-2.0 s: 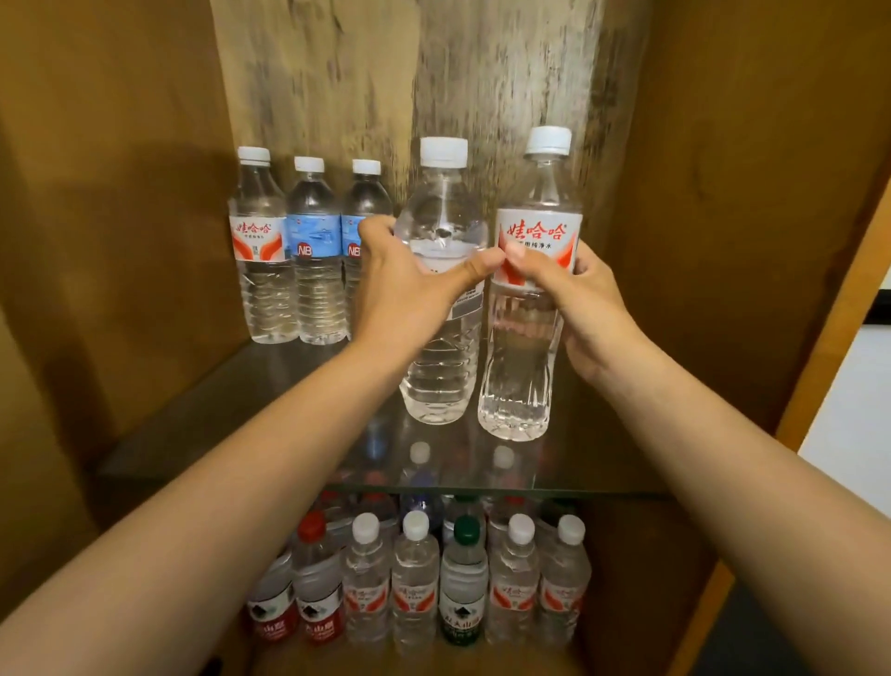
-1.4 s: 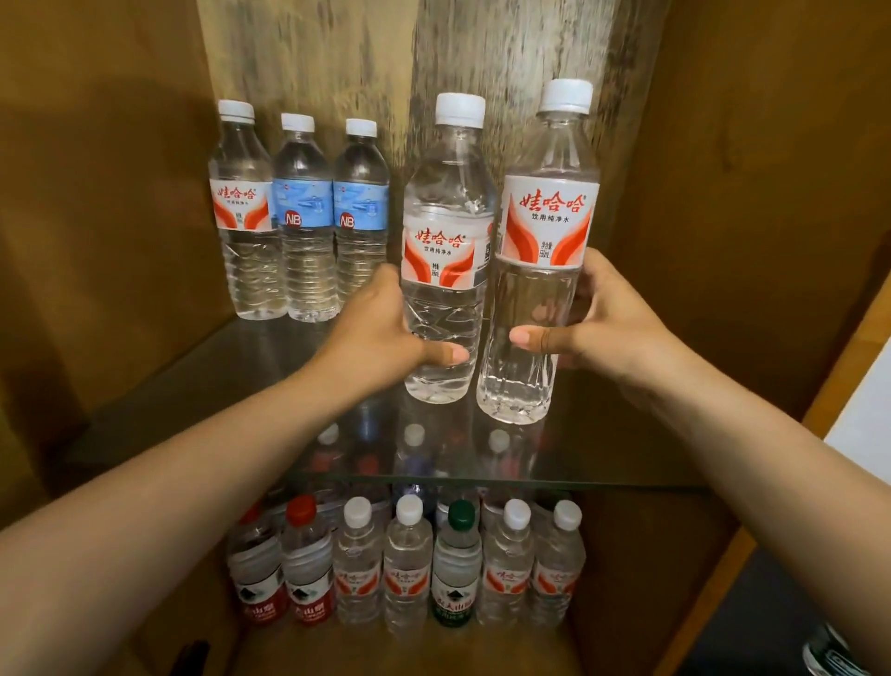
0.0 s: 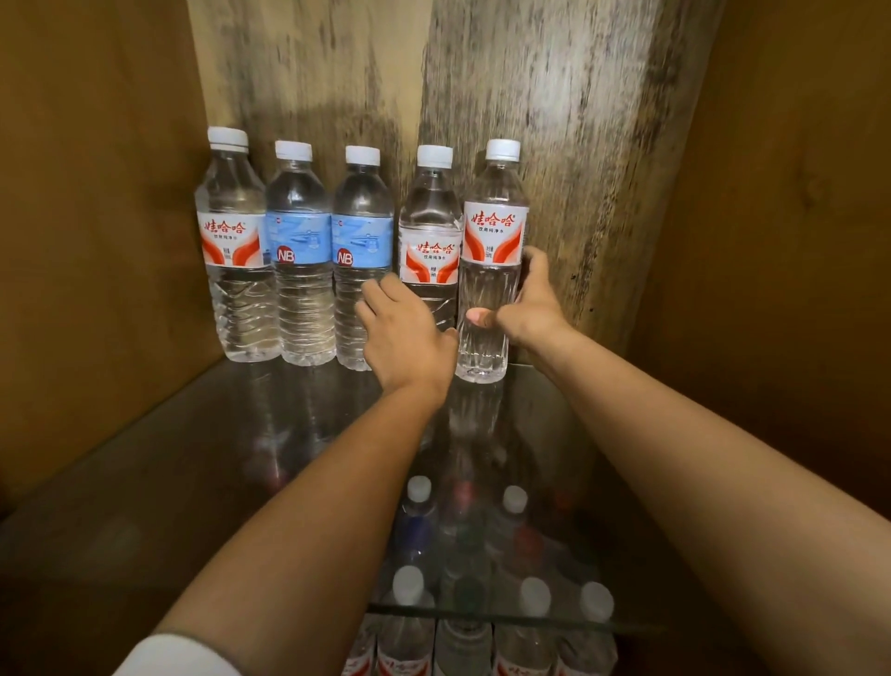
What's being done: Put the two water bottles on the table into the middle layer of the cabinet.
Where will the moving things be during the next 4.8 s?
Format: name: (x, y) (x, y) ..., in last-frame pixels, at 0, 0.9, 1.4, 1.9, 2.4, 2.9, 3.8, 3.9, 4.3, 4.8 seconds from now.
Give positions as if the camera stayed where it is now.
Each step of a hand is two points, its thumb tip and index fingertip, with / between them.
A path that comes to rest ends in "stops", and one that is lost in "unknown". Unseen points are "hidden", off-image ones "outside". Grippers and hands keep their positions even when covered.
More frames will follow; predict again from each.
ribbed water bottle with red and white label: hidden hidden hidden (747, 575) (747, 575) (746, 570) outside outside outside (679, 574)
left hand: (449, 323)/(393, 280) (467, 340)/(418, 264) (694, 545)/(699, 501) outside outside/(782, 669) (779, 597)/(718, 552) outside outside outside (704, 625)/(630, 448)
right hand: (464, 312)/(513, 250) (465, 350)/(505, 272) (741, 615)/(715, 568) outside outside outside outside outside outside outside/(852, 500)

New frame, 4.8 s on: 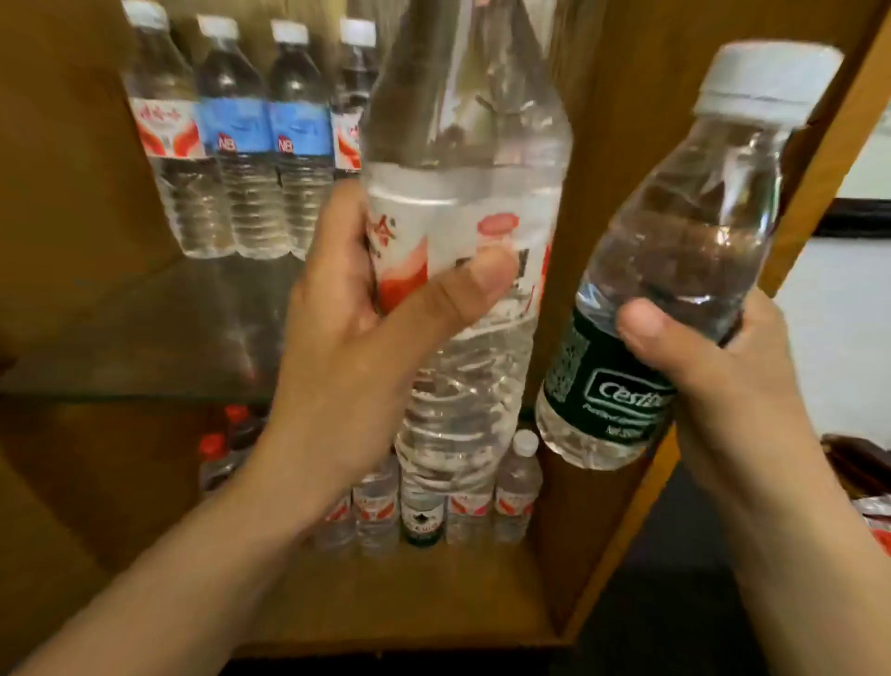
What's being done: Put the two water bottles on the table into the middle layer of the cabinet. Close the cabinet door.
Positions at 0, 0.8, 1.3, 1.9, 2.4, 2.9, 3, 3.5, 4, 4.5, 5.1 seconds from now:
ribbed water bottle with red and white label: (462, 230) (463, 174) (476, 167) (487, 158) (487, 155) (488, 156) (486, 156) (481, 163) stops
small water bottle with dark green label: (665, 272) (573, 222) (547, 209) (540, 198) (539, 191) (533, 191) stops
left hand: (486, 271)/(454, 184) (517, 186)/(424, 139) (496, 288)/(451, 221) (505, 246)/(449, 192) (498, 236)/(453, 189) (495, 244)/(457, 194) (493, 241)/(457, 189) (492, 271)/(495, 241) (357, 585)/(408, 576) unknown
right hand: (629, 318)/(622, 243) (530, 219)/(561, 198) (515, 270)/(568, 204) (519, 248)/(568, 197) (524, 239)/(562, 198) (514, 237)/(549, 209) (512, 239)/(552, 211) (483, 253)/(510, 215) (461, 562)/(451, 581) unknown

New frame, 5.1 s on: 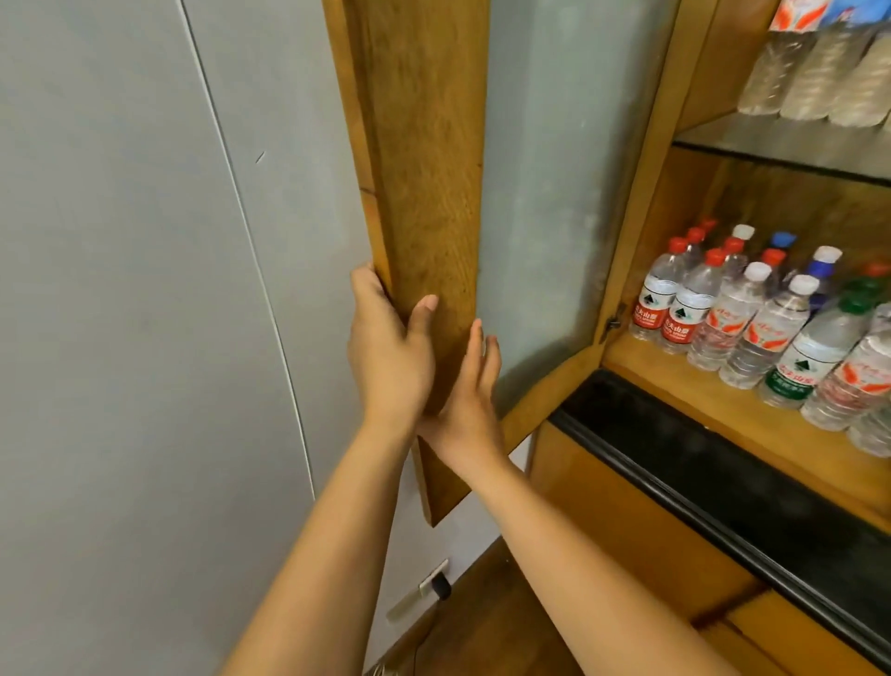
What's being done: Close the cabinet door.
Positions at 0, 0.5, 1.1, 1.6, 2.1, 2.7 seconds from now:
wooden cabinet door with frosted glass: (522, 195) (658, 224) (834, 209) (809, 191) (783, 198) (760, 189)
left hand: (426, 291)/(395, 281) (675, 403)/(627, 322) outside outside outside outside
right hand: (389, 399)/(474, 317) (525, 452)/(570, 397) (883, 518)/outside outside outside outside

